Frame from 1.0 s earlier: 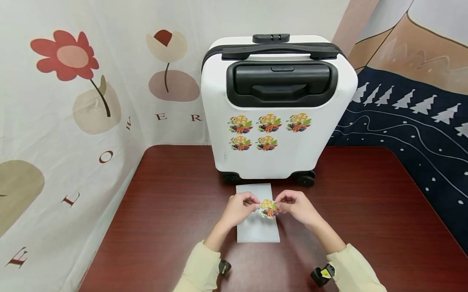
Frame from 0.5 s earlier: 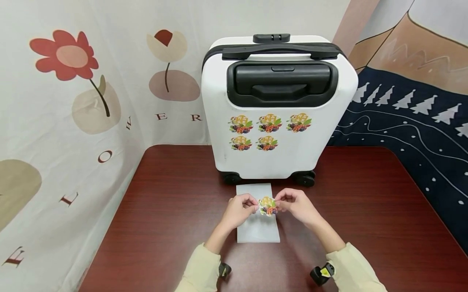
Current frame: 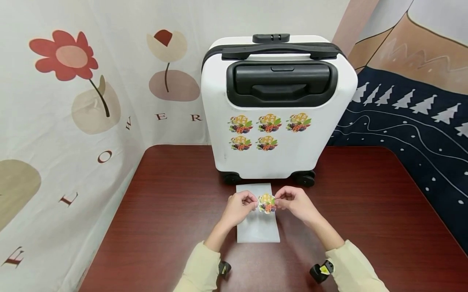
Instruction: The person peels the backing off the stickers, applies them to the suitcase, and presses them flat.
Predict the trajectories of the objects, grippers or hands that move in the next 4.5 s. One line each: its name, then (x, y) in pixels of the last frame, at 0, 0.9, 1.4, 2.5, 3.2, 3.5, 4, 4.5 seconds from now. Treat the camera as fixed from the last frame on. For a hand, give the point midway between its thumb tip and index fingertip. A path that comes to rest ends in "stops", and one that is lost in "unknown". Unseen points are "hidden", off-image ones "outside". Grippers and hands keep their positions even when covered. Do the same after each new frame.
colorful fruit sticker: (267, 204) (275, 183) (283, 168) (292, 148) (293, 145) stops
left hand: (251, 204) (259, 182) (267, 167) (276, 148) (278, 144) stops
right hand: (269, 202) (277, 180) (287, 165) (294, 146) (295, 141) stops

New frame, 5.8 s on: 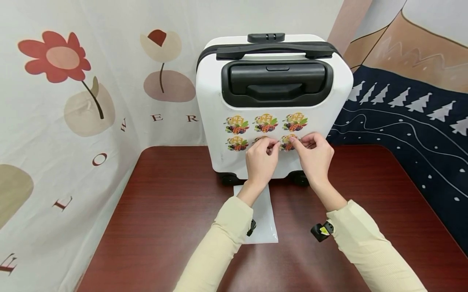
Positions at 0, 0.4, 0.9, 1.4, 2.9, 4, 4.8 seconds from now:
left hand: (273, 142) (275, 146) (274, 147) (274, 147) (275, 151) (276, 153) (259, 168)
right hand: (291, 139) (291, 140) (293, 141) (283, 138) (297, 147) (293, 148) (289, 161)

